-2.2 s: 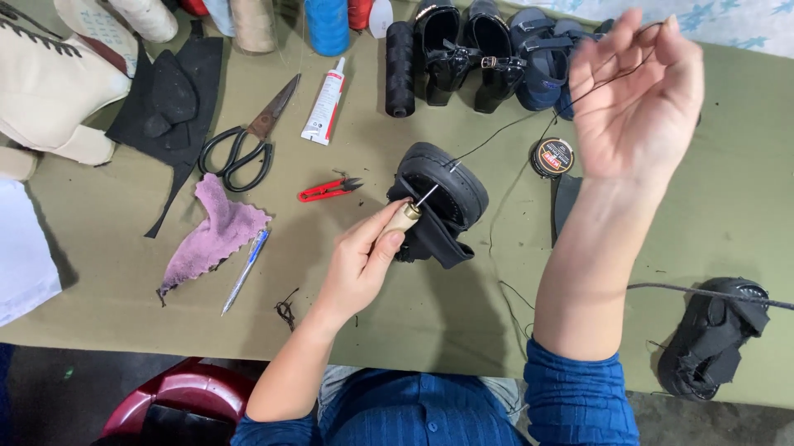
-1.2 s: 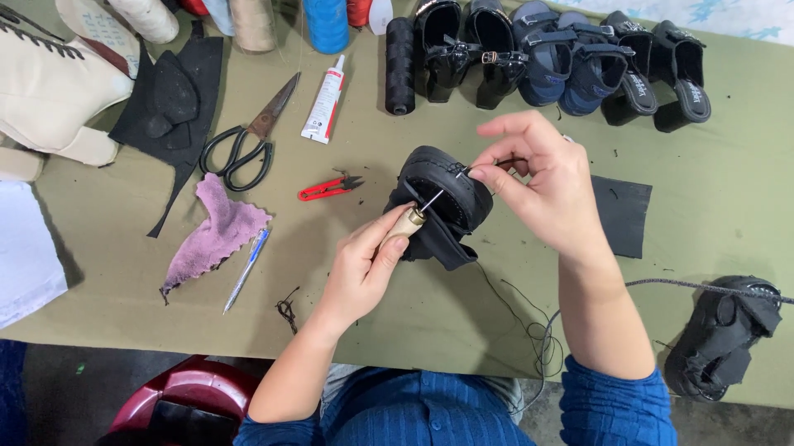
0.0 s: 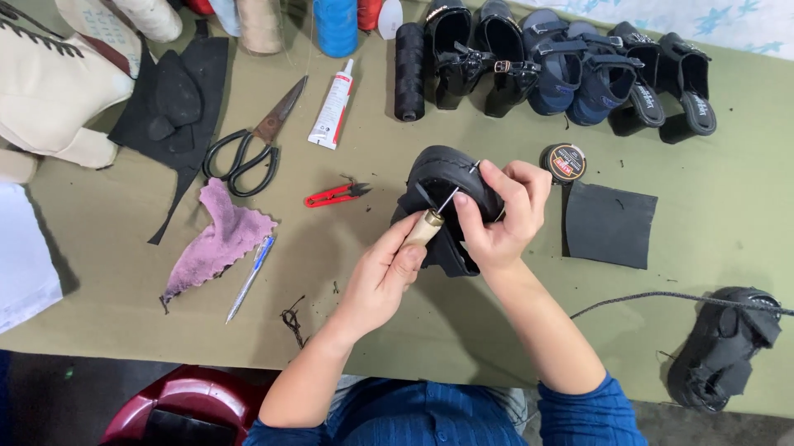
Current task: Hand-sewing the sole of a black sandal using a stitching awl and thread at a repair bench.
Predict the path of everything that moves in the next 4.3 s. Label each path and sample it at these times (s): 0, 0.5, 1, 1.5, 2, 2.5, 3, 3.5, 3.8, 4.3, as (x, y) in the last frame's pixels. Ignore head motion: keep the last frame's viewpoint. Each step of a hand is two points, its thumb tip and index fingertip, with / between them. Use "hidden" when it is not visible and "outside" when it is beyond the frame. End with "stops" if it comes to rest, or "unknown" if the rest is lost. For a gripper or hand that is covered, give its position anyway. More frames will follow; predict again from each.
black strappy sandal: (447, 208) (429, 203) (424, 204) (421, 204) (419, 201) (416, 191) (439, 190) (446, 200) (440, 201) (441, 208)
wooden-handled stitching awl: (427, 227) (416, 229) (418, 239) (410, 240) (408, 243) (403, 255) (400, 251) (406, 243) (411, 251) (351, 288)
left hand: (412, 242)/(428, 212) (396, 235)/(430, 225) (395, 243)/(431, 234) (410, 261)/(399, 220) (394, 262)/(411, 234) (378, 260)/(421, 252) (394, 268)/(399, 240) (403, 258)/(402, 227) (405, 269)/(406, 238) (357, 308)/(387, 279)
right hand: (459, 190)/(485, 161) (446, 184)/(466, 155) (445, 185)/(465, 154) (439, 193)/(464, 163) (438, 186)/(459, 158) (441, 167)/(454, 145) (473, 168)/(496, 141) (469, 183)/(492, 157) (464, 189)/(488, 162) (464, 195)/(488, 165)

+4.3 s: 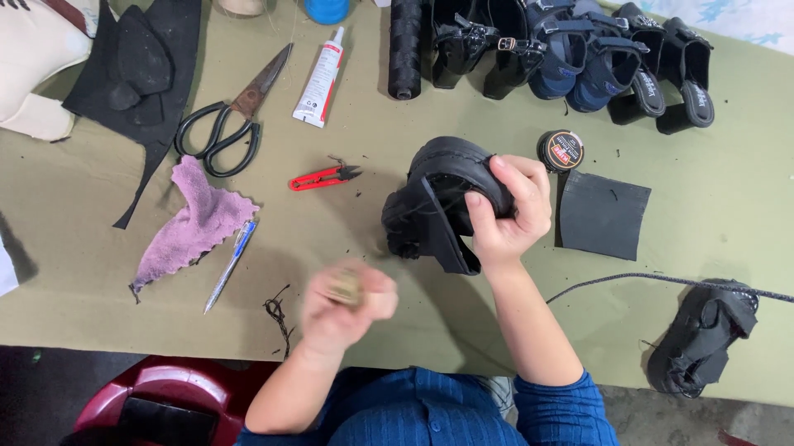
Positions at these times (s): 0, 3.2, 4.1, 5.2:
black strappy sandal: (444, 204) (478, 230) (490, 208) (477, 224)
wooden-handled stitching awl: (344, 290) (424, 170) (455, 209) (383, 240)
left hand: (351, 312)/(383, 279) (440, 178)/(447, 176) (473, 204)/(467, 206) (429, 255)/(425, 255)

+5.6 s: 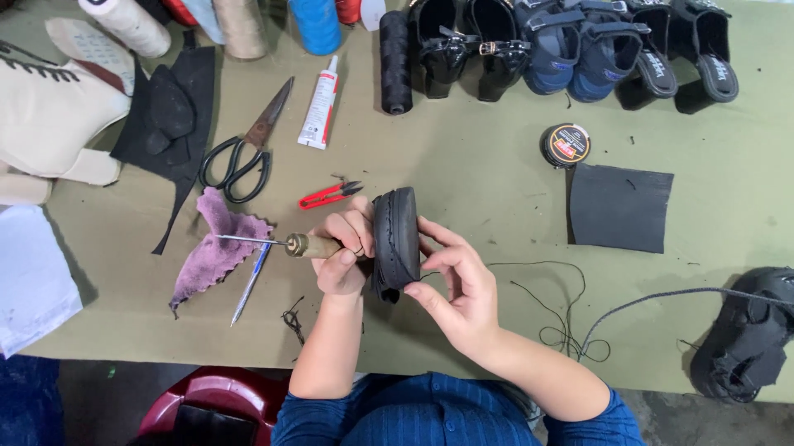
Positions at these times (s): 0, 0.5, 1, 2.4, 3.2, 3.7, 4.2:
black strappy sandal: (396, 243) (397, 251) (412, 251) (410, 248) (420, 250) (406, 265) (443, 256)
wooden-handled stitching awl: (306, 245) (306, 246) (321, 228) (325, 266) (333, 268) (318, 264) (389, 233)
long black thread: (567, 307) (568, 295) (570, 274) (563, 318) stops
left hand: (353, 257)/(359, 255) (353, 256)/(356, 255) (366, 238)/(370, 241) (367, 257)/(370, 255) (375, 260)/(381, 260) (360, 264)/(367, 263) (410, 242)/(412, 201)
right hand: (409, 284)/(423, 265) (430, 296)/(451, 308) (469, 291)/(495, 296) (440, 304)/(447, 319) (430, 312)/(446, 326) (404, 298)/(427, 240) (470, 268)/(481, 218)

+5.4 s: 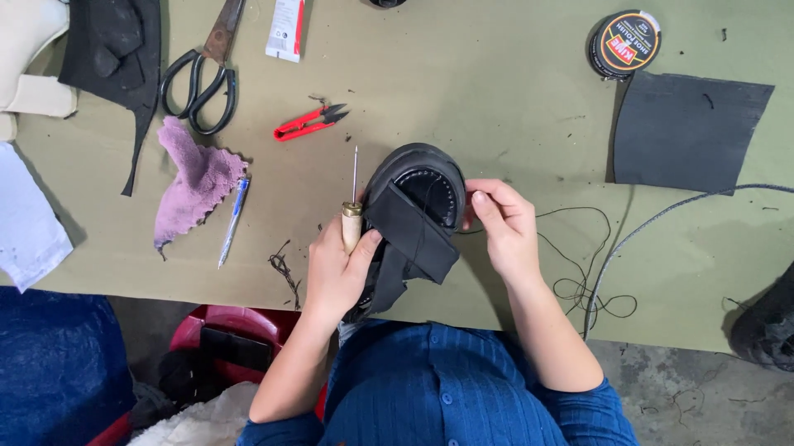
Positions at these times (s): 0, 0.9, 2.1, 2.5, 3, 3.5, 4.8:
black strappy sandal: (407, 229) (397, 229) (392, 229) (397, 232) (388, 233) (435, 253) (417, 238)
wooden-handled stitching awl: (352, 221) (342, 233) (336, 232) (338, 234) (327, 229) (379, 241) (383, 214)
long black thread: (586, 270) (586, 270) (582, 271) (596, 248) (583, 251) stops
left hand: (383, 227)/(363, 220) (369, 238)/(345, 203) (364, 238)/(343, 204) (365, 241)/(344, 204) (356, 236)/(339, 204) (402, 254)/(393, 254) (392, 224)/(383, 188)
right hand: (480, 192)/(464, 181) (423, 198)/(461, 179) (417, 187)/(428, 181) (446, 170)/(457, 176) (454, 257)/(461, 259) (485, 227)/(468, 171) (654, 246)/(658, 247)

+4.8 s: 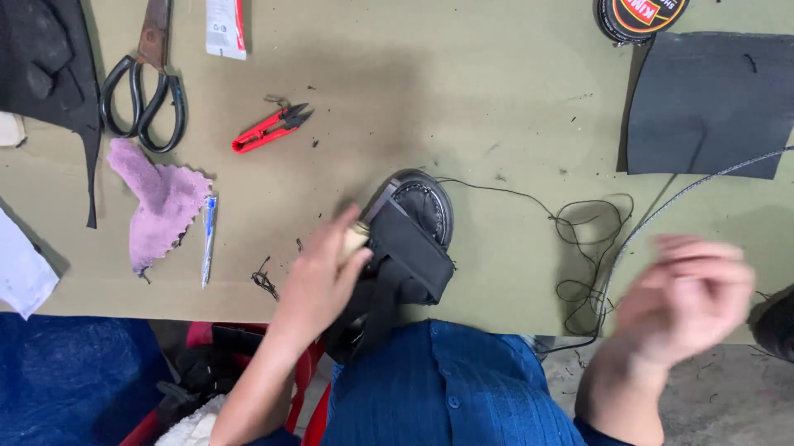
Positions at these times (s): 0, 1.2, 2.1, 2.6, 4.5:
black strappy sandal: (395, 263) (416, 245) (391, 278) stops
wooden-handled stitching awl: (354, 239) (374, 249) (279, 221) stops
left hand: (365, 250)/(352, 207) (387, 249)/(383, 212) (282, 254)/(252, 220) (287, 255)/(260, 230) unknown
right hand: (666, 270)/(672, 270) (428, 263)/(437, 230) (548, 324)/(540, 343) (536, 374)/(527, 396) (519, 331)/(531, 356)

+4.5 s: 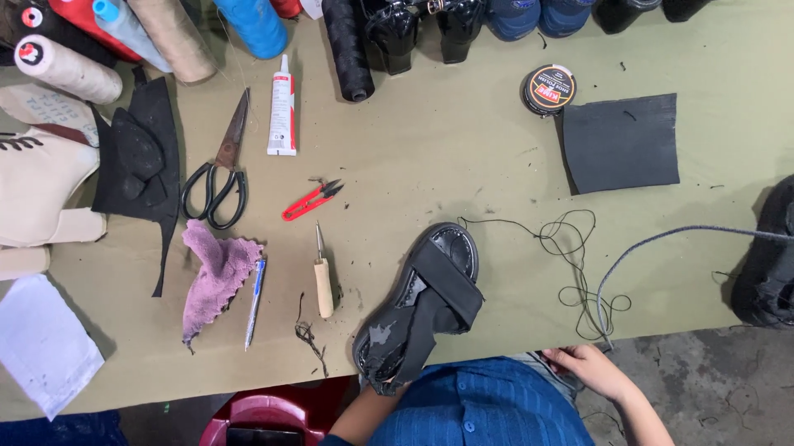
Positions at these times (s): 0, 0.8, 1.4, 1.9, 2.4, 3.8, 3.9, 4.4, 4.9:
black strappy sandal: (419, 305) (419, 305) (419, 305) (420, 310) (435, 288) (440, 270) (441, 270) (444, 264) (448, 263)
wooden-handled stitching awl: (323, 278) (323, 278) (323, 278) (325, 277) (386, 293) (426, 299) (426, 299) (433, 295) (435, 294)
right hand: (544, 350)/(562, 373) (556, 371)/(548, 376) (492, 242)/(481, 212) (486, 256)/(472, 241) (614, 246)/(613, 245) (458, 292)/(459, 274) (459, 291)/(459, 272) (463, 285)/(460, 275) (465, 284)/(461, 274)

